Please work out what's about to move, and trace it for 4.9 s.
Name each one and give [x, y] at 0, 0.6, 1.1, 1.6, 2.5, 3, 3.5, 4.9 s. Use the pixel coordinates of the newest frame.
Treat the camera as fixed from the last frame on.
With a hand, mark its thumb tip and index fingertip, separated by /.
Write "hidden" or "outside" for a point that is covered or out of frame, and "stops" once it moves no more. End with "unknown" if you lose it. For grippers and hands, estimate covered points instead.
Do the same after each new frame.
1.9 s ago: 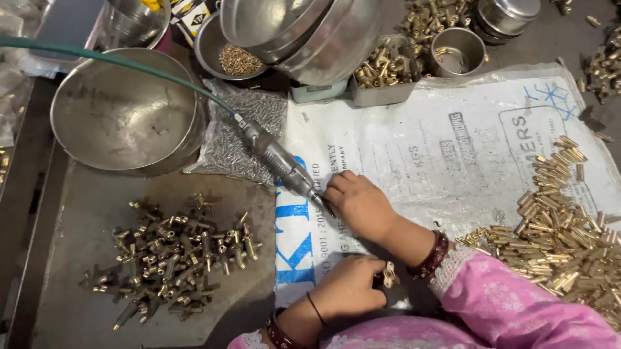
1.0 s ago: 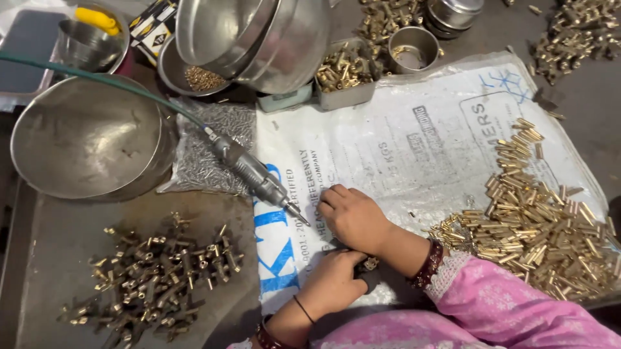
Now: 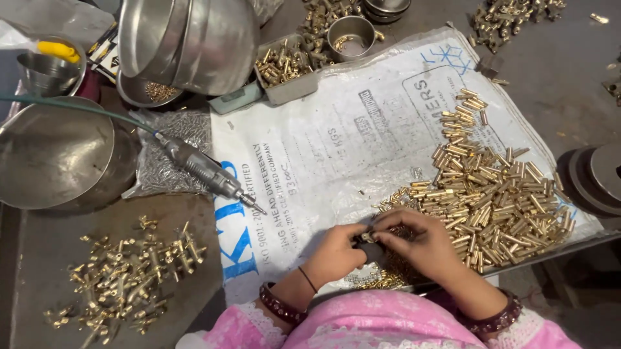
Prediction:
bunch of brass valve fittings: [368, 237] [360, 226] [356, 225] [360, 231] [341, 232] [344, 240] [347, 232] [359, 233]
left hand: [367, 252]/[378, 236] [371, 237]/[375, 230] [358, 240]/[373, 224] [363, 246]/[370, 235] [341, 207]/[354, 232] [347, 209]/[354, 232] [343, 212]/[352, 231] [359, 246]/[369, 228]
right hand: [380, 238]/[378, 229] [463, 127]/[459, 116] [394, 194]/[386, 187] [373, 221]/[365, 215] [375, 233]/[376, 220] [361, 234]/[363, 226] [362, 230]/[364, 222] [378, 232]/[372, 218]

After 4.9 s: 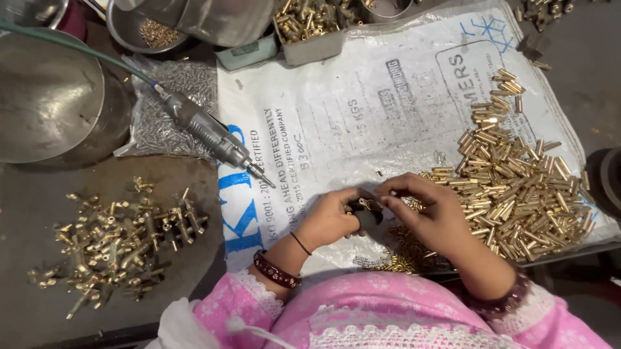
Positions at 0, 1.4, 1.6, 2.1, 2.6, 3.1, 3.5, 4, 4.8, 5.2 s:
grey electric screwdriver with green cord: [212, 134] [212, 134] [212, 134] [212, 134] [212, 134] [212, 134] [212, 134] [212, 134] [210, 124] [233, 125]
bunch of brass valve fittings: [365, 205] [369, 202] [359, 220] [348, 210] [345, 212] [345, 217] [345, 226] [328, 224] hidden hidden
left hand: [363, 217]/[375, 201] [366, 222]/[376, 211] [370, 210]/[375, 217] [357, 181]/[363, 211] [351, 182]/[361, 206] [351, 188]/[360, 211] [363, 201]/[369, 220] [342, 199]/[353, 210] [149, 72]/[132, 63] [196, 46]/[192, 12]
right hand: [389, 204]/[384, 190] [383, 197]/[378, 188] [383, 208]/[376, 192] [389, 195]/[390, 186] [368, 214]/[363, 201] [363, 215]/[369, 205] [394, 188]/[395, 176] [384, 201]/[384, 187] [382, 206]/[381, 193] [349, 196]/[345, 164]

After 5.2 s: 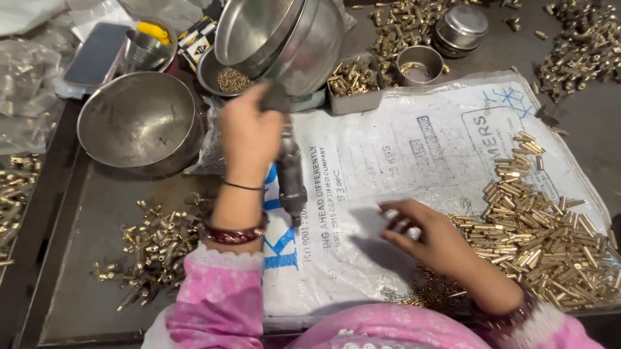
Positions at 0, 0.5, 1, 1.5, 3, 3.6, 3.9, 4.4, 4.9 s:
grey electric screwdriver with green cord: [288, 167] [501, 211] [394, 284] [346, 298] [373, 314] [392, 270] [390, 315] [382, 316] [382, 316]
brass valve fitting: hidden hidden hidden hidden [283, 281] [395, 199] stops
brass valve fitting: hidden hidden hidden hidden hidden [265, 283] [245, 274] [254, 279] [263, 274]
left hand: [272, 106]/[272, 82] [472, 216]/[475, 209] [224, 253]/[211, 231] [239, 285]/[250, 252] [269, 252]/[302, 269] [261, 255]/[296, 267] [241, 248]/[273, 253] [244, 248]/[283, 258] [255, 248]/[293, 258]
right hand: [386, 236]/[383, 206] [379, 281]/[366, 267] [373, 318]/[361, 269] [328, 320]/[318, 288] [360, 324]/[353, 289] [376, 292]/[371, 253] [384, 312]/[363, 286] [432, 216]/[428, 205] [432, 212]/[432, 203]

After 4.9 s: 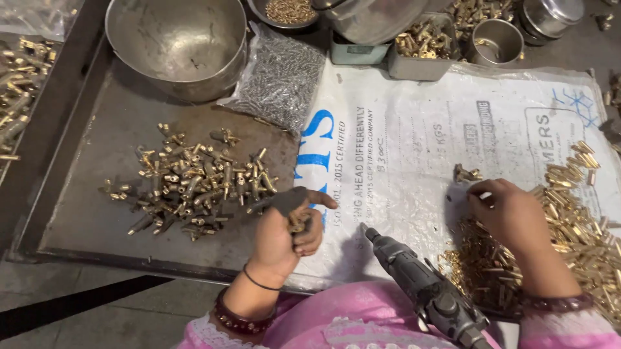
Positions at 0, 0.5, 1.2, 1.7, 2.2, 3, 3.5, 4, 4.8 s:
grey electric screwdriver with green cord: [425, 286] [425, 286] [425, 286] [445, 275] [520, 217] [488, 254] [490, 260] [487, 247] [486, 245]
brass valve fitting: [299, 219] [347, 227] [345, 231] [329, 223] [332, 226] [336, 231] [336, 237] [342, 245] [343, 244]
left hand: [297, 191]/[331, 211] [344, 189]/[369, 182] [342, 191]/[381, 187] [328, 190]/[356, 204] [331, 197]/[350, 204] [332, 191]/[372, 222] [340, 204]/[371, 216] [347, 234]/[366, 218] [343, 225]/[368, 217]
right hand: [471, 201]/[472, 191] [373, 231]/[370, 217] [417, 215]/[418, 202] [392, 266]/[399, 228] [490, 221]/[495, 199] [458, 271]/[445, 225] [459, 279]/[443, 228] [464, 263]/[440, 219] [459, 257]/[435, 219]

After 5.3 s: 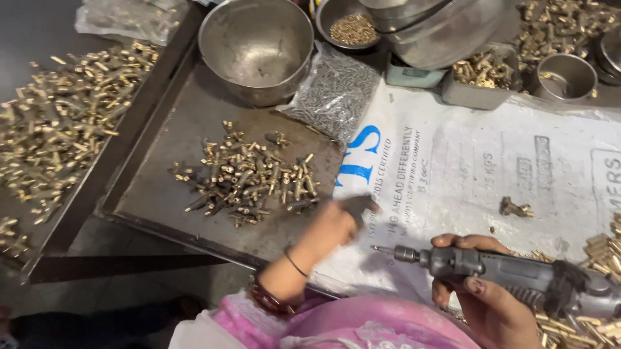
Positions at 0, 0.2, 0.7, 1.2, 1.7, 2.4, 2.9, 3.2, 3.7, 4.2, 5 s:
grey electric screwdriver with green cord: [509, 274] [489, 269] [492, 236] [489, 259] [475, 310] [423, 300] [465, 267] [447, 267] [447, 261] [458, 276] [495, 262]
brass valve fitting: [244, 131] [194, 89] hidden hidden hidden hidden hidden hidden hidden hidden hidden
brass valve fitting: hidden hidden [306, 186] [346, 224] [352, 226] [349, 235] hidden hidden hidden hidden hidden
brass valve fitting: [278, 140] [278, 140] [278, 140] [278, 140] [278, 140] [278, 140] [278, 140] [278, 140] [278, 140] [290, 124] [343, 223]
left hand: [360, 212]/[377, 211] [199, 142]/[230, 117] [299, 186]/[308, 172] [347, 195]/[360, 217] [363, 199]/[379, 226] [365, 217]/[377, 237] [264, 144]/[285, 153] [187, 100]/[184, 84] [165, 70]/[161, 52] [275, 137]/[287, 109] [342, 187]/[372, 220]
right hand: [477, 286]/[464, 245] [458, 283]/[446, 244] [460, 250]/[453, 206] [457, 275]/[444, 226] [447, 309]/[444, 284] [443, 333]/[414, 314] [422, 282]/[425, 244] [412, 276]/[411, 240] [413, 275]/[411, 239] [419, 284]/[421, 248] [456, 281]/[446, 230]

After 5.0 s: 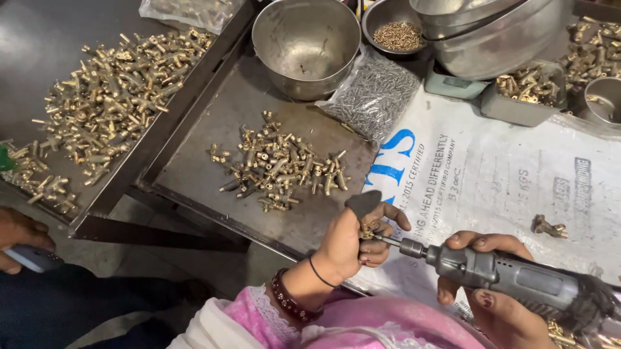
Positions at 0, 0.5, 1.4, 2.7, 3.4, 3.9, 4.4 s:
grey electric screwdriver with green cord: [529, 282] [528, 288] [501, 285] [478, 278] [533, 296] [534, 291] [550, 297]
brass valve fitting: [369, 230] [611, 234] stops
brass valve fitting: hidden hidden hidden [273, 127] [371, 216] [391, 235] [388, 228]
left hand: [373, 193]/[401, 228] [386, 212]/[408, 230] [229, 143]/[244, 126] [261, 122]/[275, 108] [373, 192]/[381, 206] [399, 209]/[400, 229] [392, 200]/[406, 231]
right hand: [485, 298]/[477, 245] [485, 309]/[474, 256] [458, 298]/[456, 256] [438, 283]/[438, 251] [478, 302]/[484, 256] [488, 299]/[491, 253] [501, 308]/[500, 257]

